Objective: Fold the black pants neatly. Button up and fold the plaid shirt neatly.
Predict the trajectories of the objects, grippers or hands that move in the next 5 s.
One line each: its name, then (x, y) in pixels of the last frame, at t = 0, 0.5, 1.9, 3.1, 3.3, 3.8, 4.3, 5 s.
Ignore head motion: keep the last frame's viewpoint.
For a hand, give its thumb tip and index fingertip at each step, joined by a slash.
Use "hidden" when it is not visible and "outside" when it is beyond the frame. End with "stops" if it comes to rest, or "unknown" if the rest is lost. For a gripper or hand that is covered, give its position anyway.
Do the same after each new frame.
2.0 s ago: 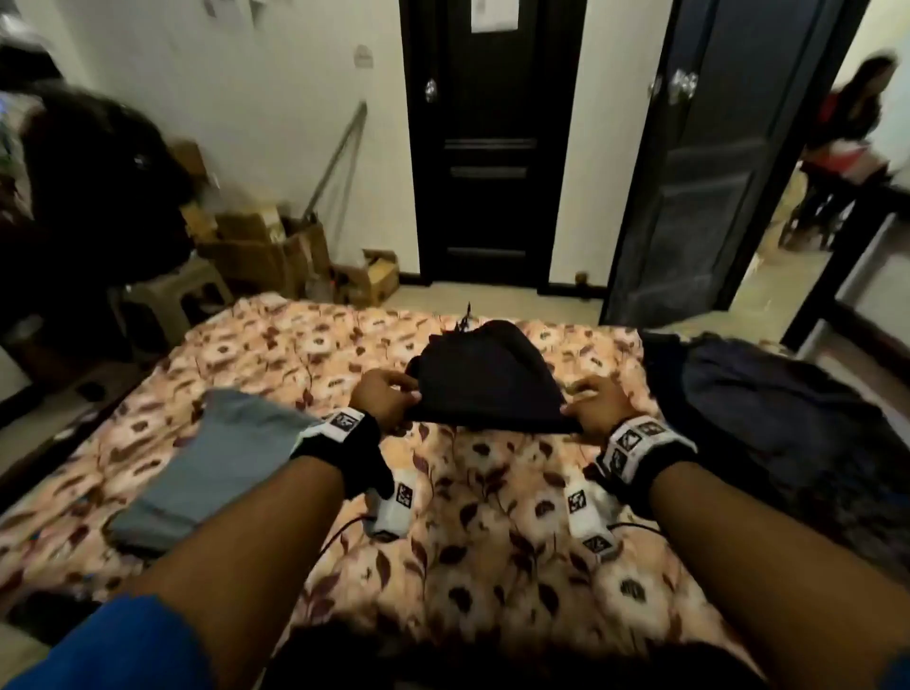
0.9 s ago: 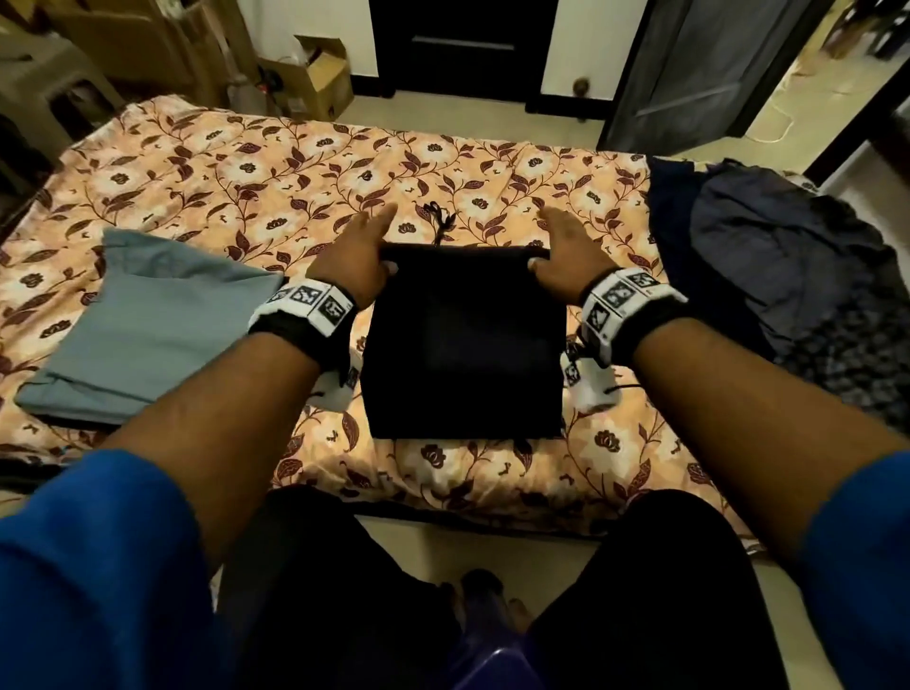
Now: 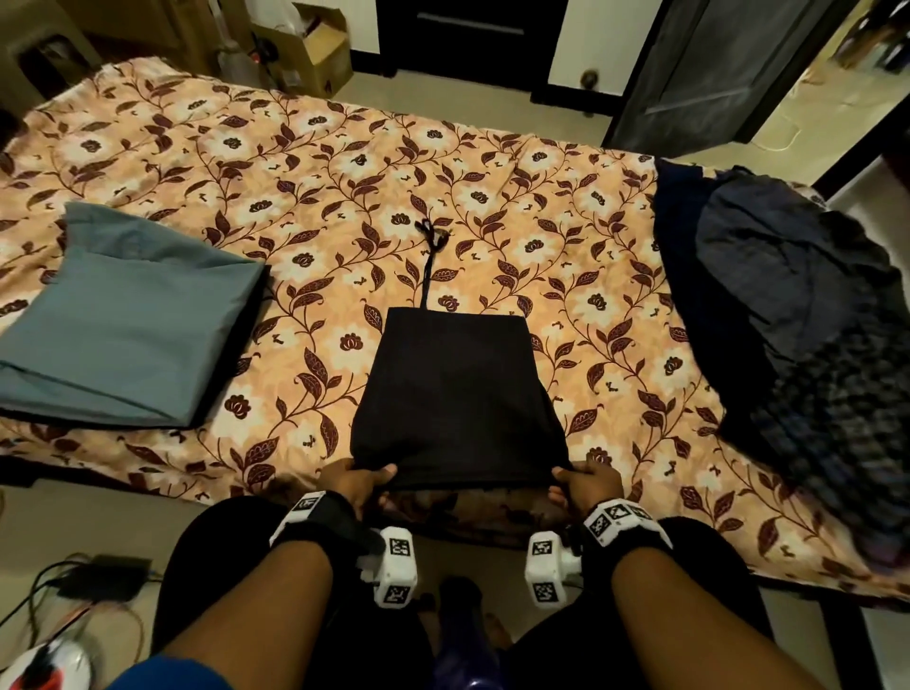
black drawstring pants: (458, 400) (459, 416) (244, 300) (120, 322) stops
gray plaid shirt: (816, 334) (816, 334) (816, 334) (816, 334) (816, 334) (829, 338) (811, 349) (414, 392)
left hand: (393, 477)/(380, 476) (364, 425)/(341, 411) (168, 352)/(147, 325) (414, 331)/(388, 274) (560, 346)/(551, 293) (704, 424)/(713, 397) (689, 428)/(715, 366) (74, 524)/(135, 487)
right hand: (557, 479)/(561, 476) (549, 429)/(556, 439) (267, 281)/(271, 209) (416, 311)/(426, 305) (597, 341)/(603, 336) (802, 430)/(804, 427) (709, 421)/(701, 417) (623, 462)/(609, 436)

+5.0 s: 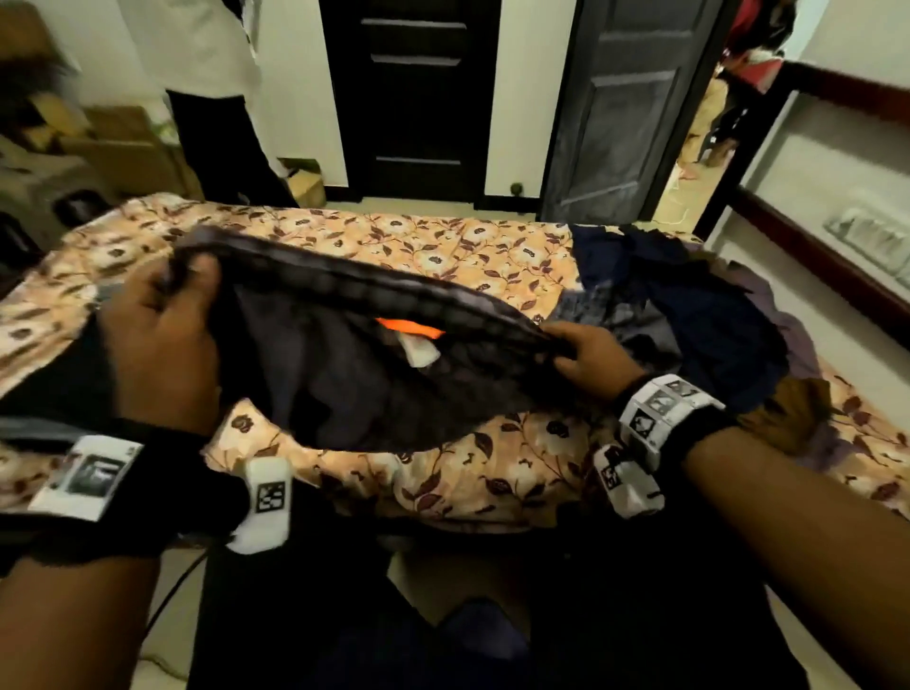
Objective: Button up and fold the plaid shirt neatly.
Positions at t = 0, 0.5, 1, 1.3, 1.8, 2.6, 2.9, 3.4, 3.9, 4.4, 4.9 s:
gray plaid shirt: (391, 349) (440, 425) (493, 401) (498, 401) (496, 402) (495, 401) (495, 400) (496, 399) (495, 398) (505, 404) (497, 402)
left hand: (233, 253)/(253, 256) (310, 325)/(309, 325) (435, 410)/(434, 400) (453, 438)/(451, 419) (483, 458)/(485, 442) (489, 450)/(493, 444) (485, 445)/(491, 425) (486, 446)/(491, 440) (501, 448)/(506, 439) (404, 395)/(403, 388) (434, 443)/(446, 433)
right hand: (542, 357)/(531, 344) (535, 320)/(551, 324) (531, 427)/(548, 428) (506, 442)/(500, 439) (503, 453)/(501, 446) (501, 452)/(499, 440) (498, 457)/(498, 444) (498, 450)/(497, 442) (518, 433)/(512, 425) (530, 427)/(533, 426) (512, 444)/(514, 445)

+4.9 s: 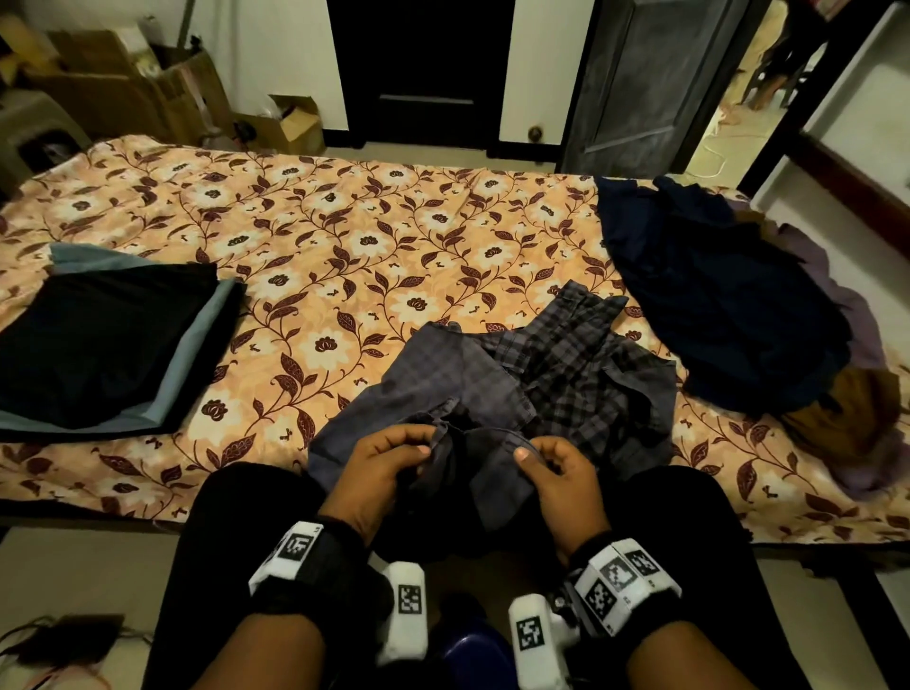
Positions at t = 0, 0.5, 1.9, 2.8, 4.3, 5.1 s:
gray plaid shirt: (505, 401) (508, 395) (505, 398) (502, 404) (503, 401) (516, 385)
left hand: (428, 452)/(442, 442) (433, 451)/(433, 421) (486, 477)/(482, 425) (477, 477)/(481, 472) (449, 455)/(447, 443) (456, 447)/(466, 430)
right hand: (521, 454)/(524, 457) (510, 459)/(519, 481) (501, 461)/(495, 461) (483, 485)/(483, 474) (507, 443)/(511, 443) (495, 437)/(494, 452)

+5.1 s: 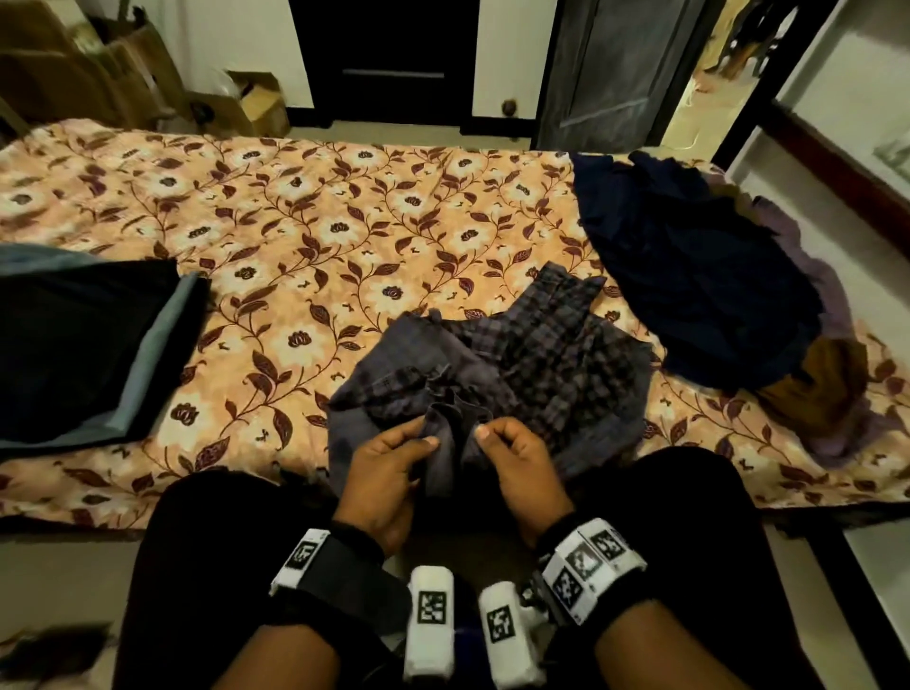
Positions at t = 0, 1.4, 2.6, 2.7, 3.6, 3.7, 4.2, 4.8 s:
gray plaid shirt: (495, 377) (489, 386) (482, 394) (484, 397) (484, 389) (491, 389) (473, 376) (476, 372)
left hand: (436, 443)/(445, 426) (450, 457)/(463, 442) (452, 466)/(472, 427) (454, 463)/(472, 443) (428, 432)/(429, 405) (400, 377)/(398, 374) (456, 443)/(458, 448) (421, 432)/(425, 425)
right hand: (475, 431)/(474, 447) (474, 449)/(481, 441) (464, 466)/(462, 449) (465, 466)/(464, 450) (495, 417)/(502, 422) (504, 407)/(518, 404) (478, 412)/(484, 439) (470, 427)/(468, 421)

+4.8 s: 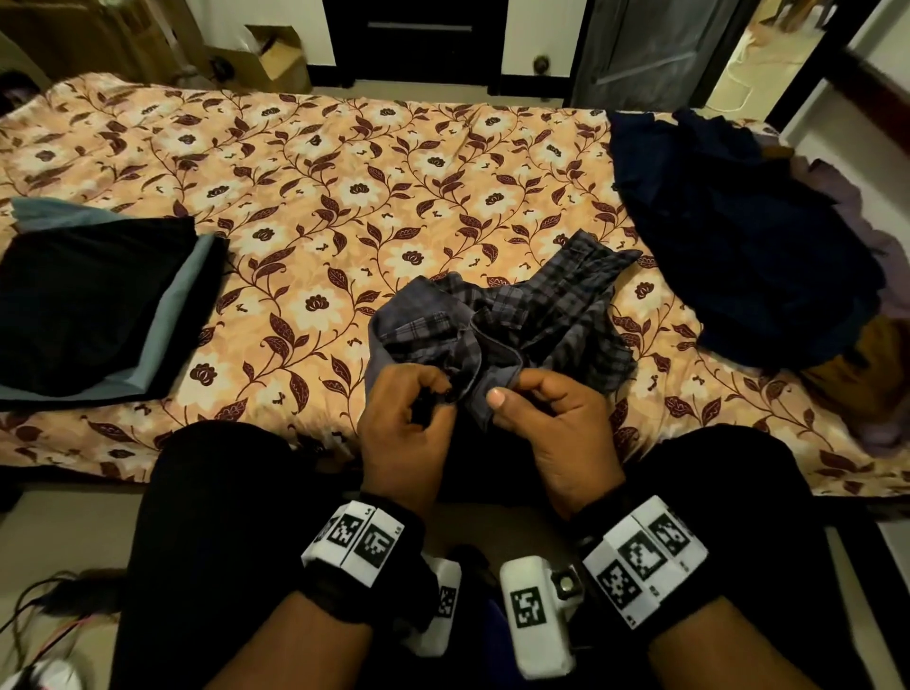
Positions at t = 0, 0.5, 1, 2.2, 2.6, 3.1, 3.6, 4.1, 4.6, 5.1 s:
left hand: (440, 399)/(445, 392) (460, 410)/(458, 405) (454, 413)/(470, 399) (476, 401)/(483, 394) (484, 403)/(486, 395) (479, 406)/(495, 412) (474, 402)/(483, 413) (472, 389)/(478, 407) (487, 412)/(477, 406) (478, 409)/(450, 428)
right hand: (492, 397)/(490, 390) (478, 414)/(478, 408) (486, 418)/(486, 418) (501, 406)/(492, 406) (506, 405)/(497, 407) (500, 417)/(492, 417) (490, 415)/(487, 408) (498, 407)/(492, 401) (534, 389)/(535, 399) (516, 395)/(484, 392)

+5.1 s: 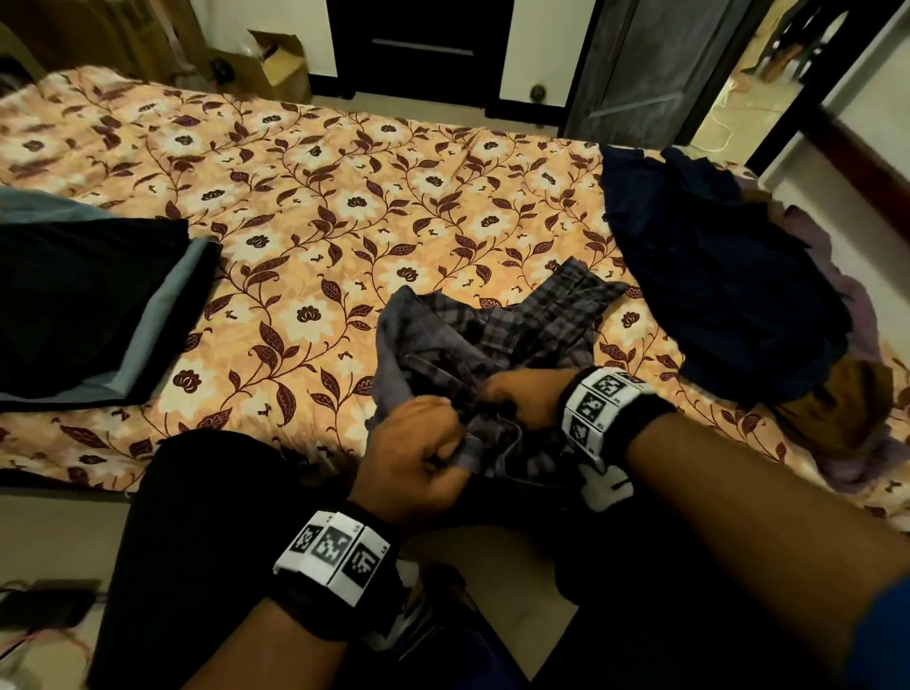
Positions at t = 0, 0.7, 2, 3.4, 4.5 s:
gray plaid shirt: (491, 363) (468, 350) (469, 311) (483, 350) (477, 352)
left hand: (471, 435)/(443, 453) (396, 400)/(391, 384) (395, 304)/(366, 331) (464, 460)/(461, 433) (464, 466)/(468, 443)
right hand: (504, 418)/(473, 414) (512, 307)/(511, 257) (554, 363)/(573, 371) (502, 460)/(488, 428) (484, 465)/(486, 435)

